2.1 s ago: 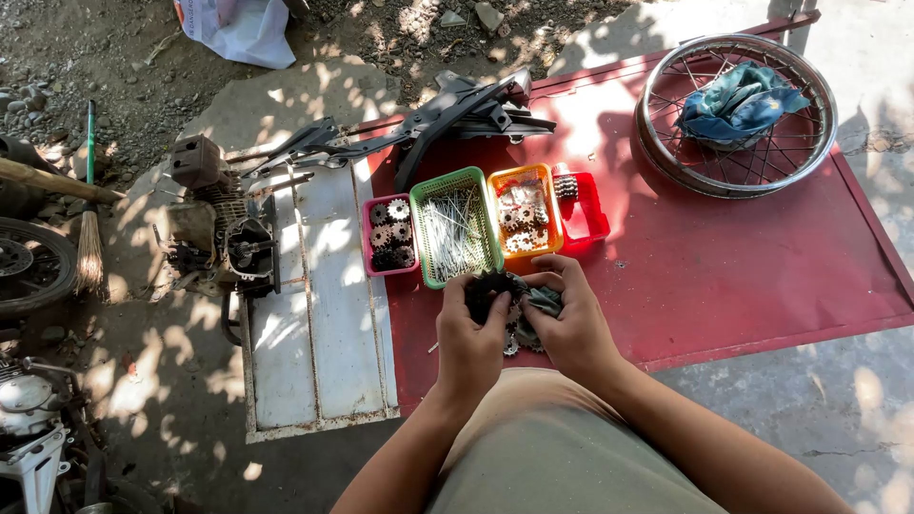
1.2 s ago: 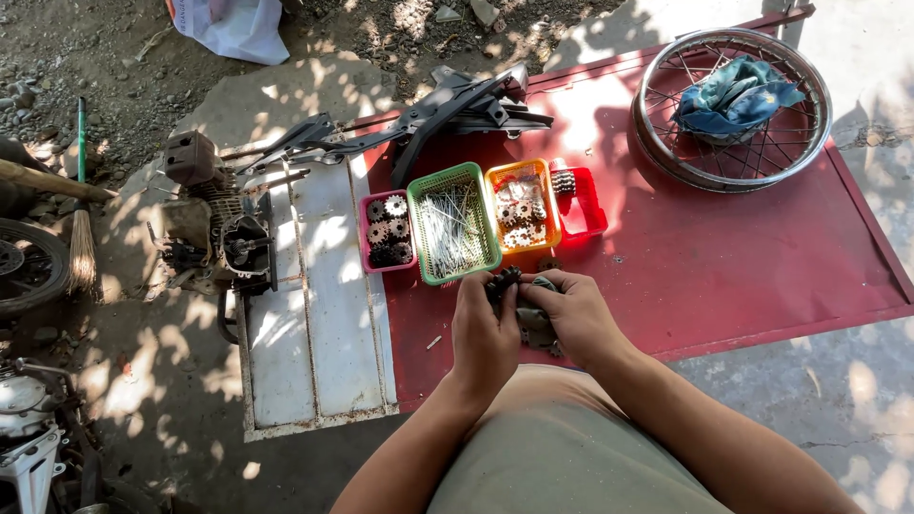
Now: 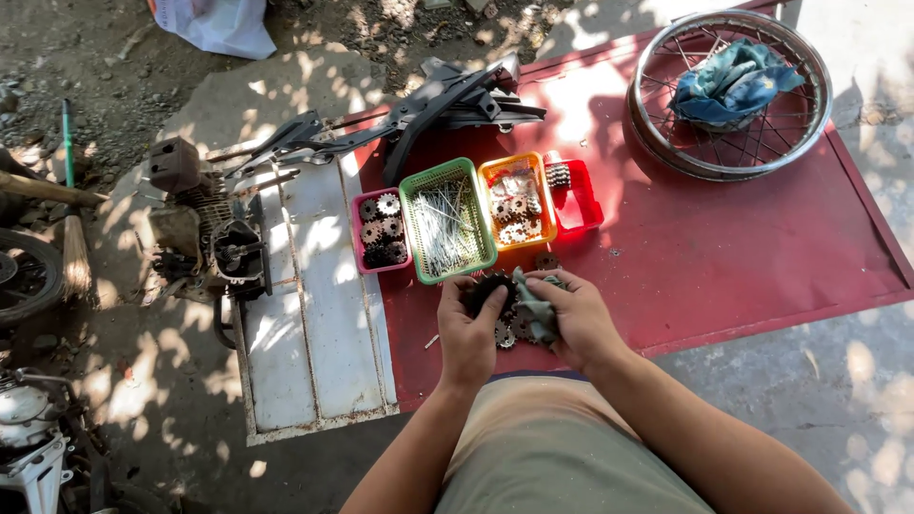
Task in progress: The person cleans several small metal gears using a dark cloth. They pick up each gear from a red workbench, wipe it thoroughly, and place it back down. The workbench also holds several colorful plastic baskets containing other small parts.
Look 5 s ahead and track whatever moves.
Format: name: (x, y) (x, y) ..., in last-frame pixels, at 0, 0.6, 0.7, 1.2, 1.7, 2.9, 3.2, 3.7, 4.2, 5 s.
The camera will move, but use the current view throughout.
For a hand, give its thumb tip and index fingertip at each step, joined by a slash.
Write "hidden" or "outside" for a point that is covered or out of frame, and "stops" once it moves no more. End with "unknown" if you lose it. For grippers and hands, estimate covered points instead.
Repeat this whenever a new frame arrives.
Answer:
dark grey-green cloth: (537, 306) (612, 318) (609, 299) hidden hidden (569, 321) (570, 323) (552, 299) (518, 286) (495, 311)
dark metal gear: (490, 296) (568, 310) (578, 297) (570, 195) (555, 188) stops
brownish metal gear: hidden hidden hidden hidden hidden (553, 299) (558, 298) (546, 278) (522, 286) (488, 313)
left hand: (508, 288)/(489, 290) (568, 284)/(574, 285) (574, 272)/(582, 272) (558, 201)/(557, 209) (558, 202)/(550, 216) (521, 273)/(512, 271) (520, 275)/(518, 275) (539, 250)/(537, 264) (516, 284)/(534, 278) (489, 313)/(491, 312)
right hand: (530, 277)/(527, 276) (600, 298)/(595, 294) (603, 282)/(599, 281) (571, 187)/(574, 186) (558, 181)/(558, 169) (554, 299)/(560, 298) (559, 298)/(563, 301) (545, 280)/(545, 276) (520, 306)/(516, 278) (499, 314)/(494, 306)

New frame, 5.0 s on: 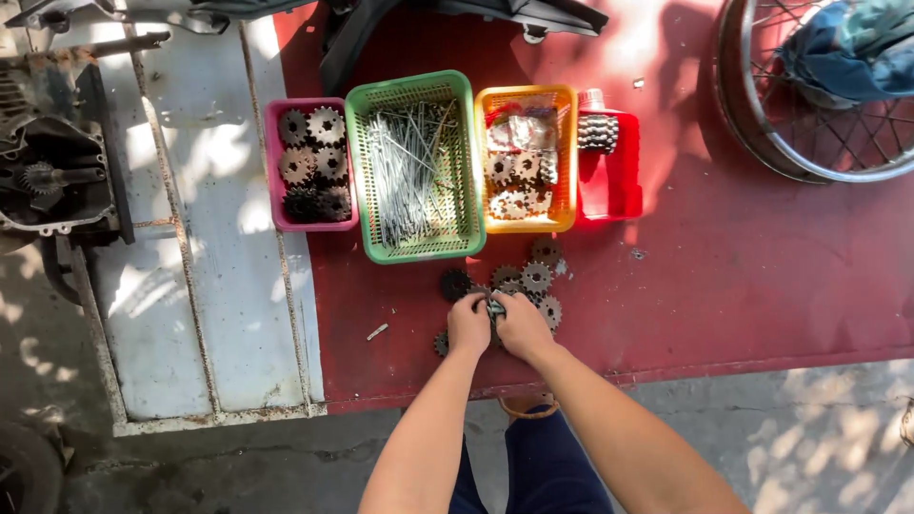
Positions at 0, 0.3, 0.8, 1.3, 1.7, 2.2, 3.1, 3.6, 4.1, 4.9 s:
dark grey-green cloth: (496, 307) (480, 302) (507, 315) (549, 466) outside outside outside outside outside outside
black metal gear: (454, 284) (466, 285) (458, 306) (557, 452) outside outside outside outside outside outside
left hand: (484, 301)/(485, 296) (465, 300)/(458, 271) (450, 301)/(451, 307) (502, 416)/(576, 398) outside outside outside outside/(680, 478) outside/(792, 502) outside
right hand: (501, 316)/(493, 297) (487, 310)/(481, 294) (509, 321)/(501, 294) (571, 500)/(546, 465) outside outside outside outside outside outside

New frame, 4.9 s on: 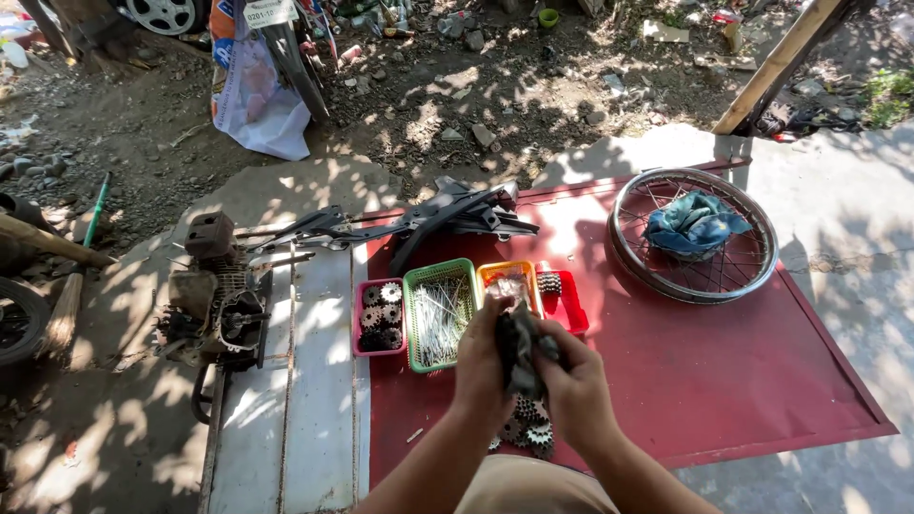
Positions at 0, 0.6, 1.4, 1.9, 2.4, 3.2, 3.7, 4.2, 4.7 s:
dark grey-green cloth: (524, 354) (516, 349) (515, 354) (549, 403) (543, 392) (531, 385) (535, 384) (535, 368) (509, 363)
black metal gear: (506, 336) (490, 343) (505, 327) (521, 382) (511, 357) hidden hidden (516, 343) (485, 315)
left hand: (491, 302)/(516, 305) (442, 301)/(502, 288) (484, 313)/(518, 287) (548, 373)/(546, 328) (533, 342)/(528, 314) (505, 315)/(529, 303) (505, 326)/(536, 307) (504, 323)/(531, 308) (455, 301)/(502, 281)
right hand: (535, 356)/(524, 323) (524, 357)/(507, 334) (513, 366)/(505, 342) (540, 369)/(515, 365) (538, 387)/(513, 364) (525, 391)/(508, 357) (533, 368)/(514, 352) (536, 359)/(519, 339) (504, 371)/(496, 339)

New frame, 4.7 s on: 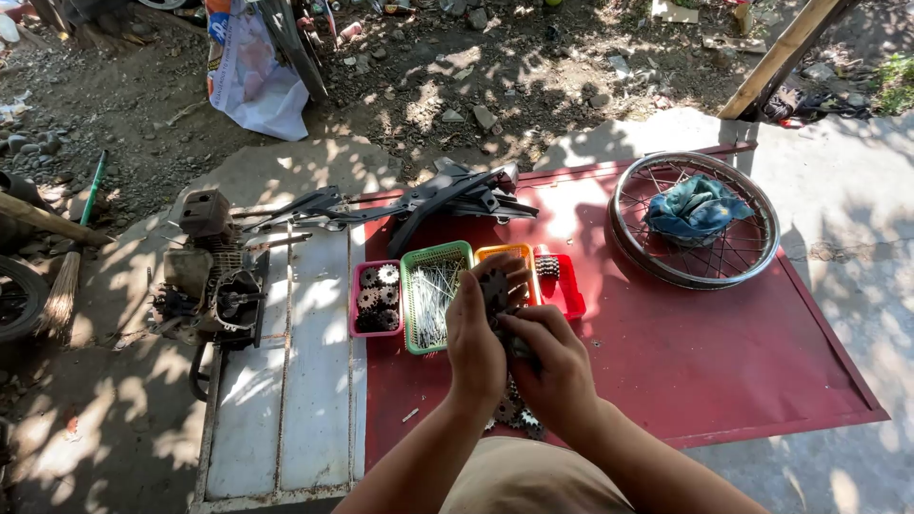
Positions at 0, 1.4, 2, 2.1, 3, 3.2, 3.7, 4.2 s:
dark grey-green cloth: (516, 341) (520, 335) (527, 322) (536, 336) (545, 351) (545, 340) (532, 333) (532, 350)
black metal gear: (494, 293) (502, 288) (515, 283) (518, 287) hidden hidden hidden hidden
left hand: (465, 278)/(511, 260) (485, 277)/(515, 260) (496, 271)/(528, 252) (502, 274)/(535, 255) (515, 281)/(544, 270) (516, 274)/(545, 261) (507, 277)/(529, 256) (506, 279)/(528, 261)
right hand: (511, 349)/(504, 318) (522, 337)/(503, 309) (523, 322)/(509, 294) (525, 319)/(510, 297) (527, 315)/(526, 322) (533, 324)/(520, 311) (535, 320)/(521, 310) (526, 336)/(504, 314)

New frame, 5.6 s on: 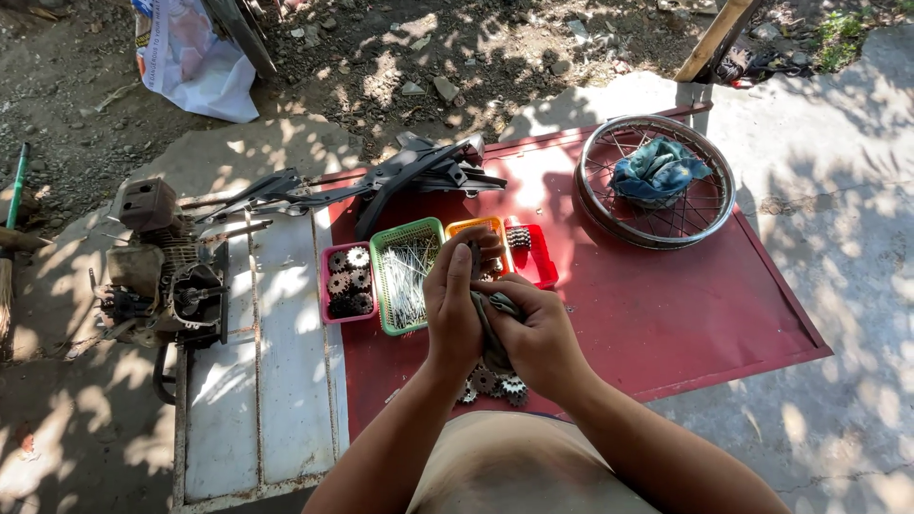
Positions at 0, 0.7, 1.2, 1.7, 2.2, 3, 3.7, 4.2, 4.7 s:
dark grey-green cloth: (494, 328) (486, 319) (482, 314) (479, 314) (478, 317) (511, 301) (503, 314) (536, 276) (546, 295)
black metal gear: (474, 260) (465, 256) (463, 253) (458, 250) (457, 253) (498, 291) (493, 272) (518, 281) (524, 295)
left hand: (461, 248)/(486, 228) (449, 242)/(479, 224) (446, 239)/(474, 220) (441, 236)/(469, 217) (439, 239)/(468, 219) (481, 263)/(517, 247) (472, 256)/(504, 231) (494, 256)/(530, 237) (495, 264)/(547, 248)
right hand: (482, 311)/(460, 287) (469, 304)/(451, 284) (467, 300)/(449, 279) (463, 299)/(443, 276) (464, 302)/(444, 279) (510, 302)/(501, 263) (494, 324)/(485, 290) (531, 272)/(517, 239) (548, 308)/(537, 281)

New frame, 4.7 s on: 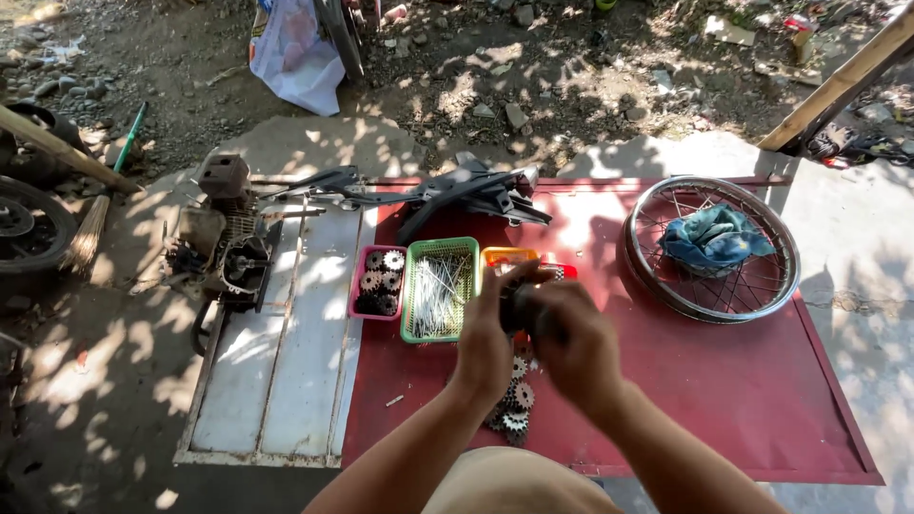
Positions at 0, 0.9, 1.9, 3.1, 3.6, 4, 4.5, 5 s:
dark grey-green cloth: (534, 311) (504, 302) (492, 313) (497, 305) (510, 308) (458, 287) (438, 299) (458, 314)
black metal gear: (513, 307) (485, 279) (487, 269) (491, 295) (484, 312) (456, 307) (444, 304) (459, 296)
left hand: (489, 271)/(545, 267) (458, 247)/(516, 247) (448, 232)/(512, 226) (483, 257)/(516, 250) (472, 284)/(494, 302) (449, 275)/(489, 280) (437, 263)/(475, 259) (442, 273)/(473, 266)
right hand: (535, 324)/(526, 295) (492, 307)/(492, 274) (488, 314)/(476, 283) (505, 313)/(491, 282) (515, 300)/(493, 281) (464, 296)/(449, 273) (456, 316)/(435, 282) (465, 332)/(446, 299)

